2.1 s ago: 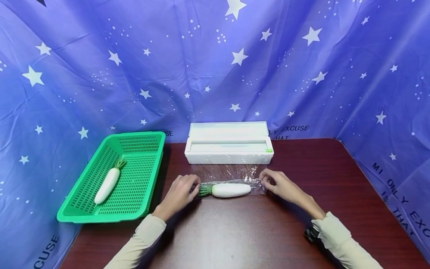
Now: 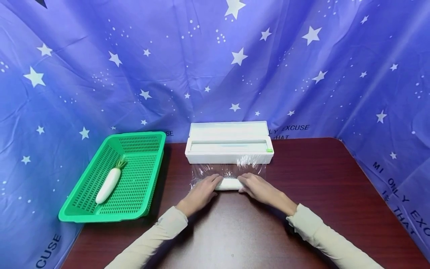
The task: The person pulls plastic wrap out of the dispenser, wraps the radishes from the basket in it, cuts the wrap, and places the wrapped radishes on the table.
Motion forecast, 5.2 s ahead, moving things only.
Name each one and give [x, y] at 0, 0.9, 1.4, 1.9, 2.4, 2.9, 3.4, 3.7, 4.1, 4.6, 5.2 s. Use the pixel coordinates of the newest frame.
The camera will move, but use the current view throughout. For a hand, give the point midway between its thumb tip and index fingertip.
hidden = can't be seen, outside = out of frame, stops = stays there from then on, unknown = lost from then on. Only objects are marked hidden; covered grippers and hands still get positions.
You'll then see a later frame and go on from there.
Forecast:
white radish with green leaves: [228, 184] [226, 180] [227, 177] [226, 176] stops
left hand: [223, 187] [224, 182] [225, 178] [224, 176] [227, 176] [227, 175] [228, 173] [228, 173] [228, 173] [229, 173] [244, 162]
right hand: [243, 189] [235, 182] [235, 178] [237, 177] [241, 178] [238, 176] [239, 174] [239, 173] [240, 171] [263, 154] [272, 149]

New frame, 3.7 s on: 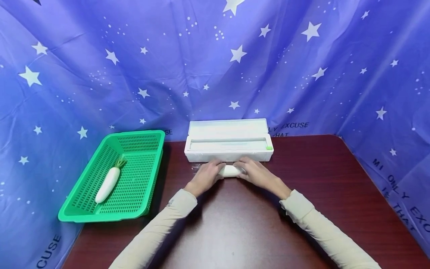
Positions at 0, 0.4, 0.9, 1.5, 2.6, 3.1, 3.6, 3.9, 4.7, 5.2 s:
small green slide cutter: [269, 148] [269, 148] [269, 148] [269, 148] [270, 149] [269, 149] [268, 148] [267, 149] [242, 148] [230, 149]
left hand: [228, 171] [227, 172] [228, 171] [244, 161] [271, 147] [271, 149] [269, 149] [267, 150] [244, 149] [231, 149]
right hand: [239, 172] [240, 169] [263, 152] [271, 147] stops

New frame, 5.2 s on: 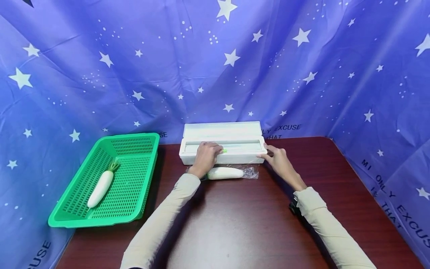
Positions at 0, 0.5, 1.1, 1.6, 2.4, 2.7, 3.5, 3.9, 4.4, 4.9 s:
small green slide cutter: [224, 151] [209, 151] [202, 151] [196, 152] [183, 153] stops
left hand: [225, 150] [210, 151] [202, 151] [205, 151] [189, 151] [187, 151] [221, 169] [225, 176] [225, 171] [227, 173]
right hand: [264, 149] [263, 150] [264, 150] [264, 149] [264, 150] [264, 149] [263, 149] [264, 150] [239, 168] [237, 175]

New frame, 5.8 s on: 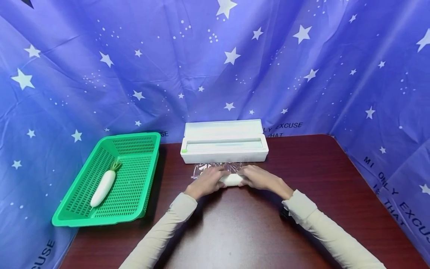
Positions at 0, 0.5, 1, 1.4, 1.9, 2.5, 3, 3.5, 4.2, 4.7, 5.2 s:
left hand: [231, 181] [230, 183] [231, 178] [229, 178] [229, 176] [228, 175] [229, 175] [229, 175] [227, 173] stops
right hand: [242, 185] [242, 185] [243, 186] [241, 182] [239, 178] [238, 176] [240, 179] [249, 176] [257, 173] stops

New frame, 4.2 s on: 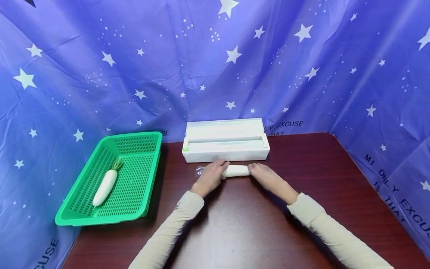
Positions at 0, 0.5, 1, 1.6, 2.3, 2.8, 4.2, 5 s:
white radish with green leaves: [232, 171] [233, 170] [232, 172] [228, 172] [228, 175] [230, 173] [231, 175] [260, 153]
sheet of clear plastic wrap: [232, 171] [233, 170] [232, 172] [228, 172] [228, 175] [230, 173] [231, 175] [260, 153]
left hand: [229, 171] [230, 170] [228, 172] [217, 177] [218, 180] [208, 178] [215, 168] [204, 163]
right hand: [258, 172] [259, 173] [260, 173] [245, 171] [246, 174] [261, 177] [240, 179] [266, 161]

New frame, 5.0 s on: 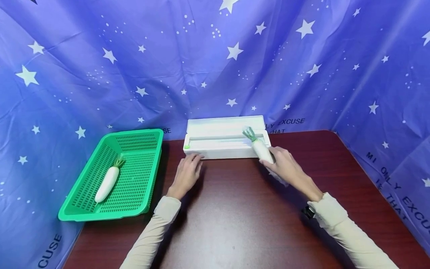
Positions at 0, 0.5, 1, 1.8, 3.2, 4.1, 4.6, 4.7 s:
white radish with green leaves: [261, 150] [284, 142] [292, 147] [295, 150] stops
sheet of clear plastic wrap: [261, 150] [285, 143] [293, 147] [296, 151] hidden [294, 153] stops
left hand: [205, 160] [203, 160] [198, 158] [193, 149] [197, 146] [201, 145] stops
right hand: [267, 158] [290, 149] [298, 154] [300, 157] [282, 144] [253, 144] [254, 141] [254, 141]

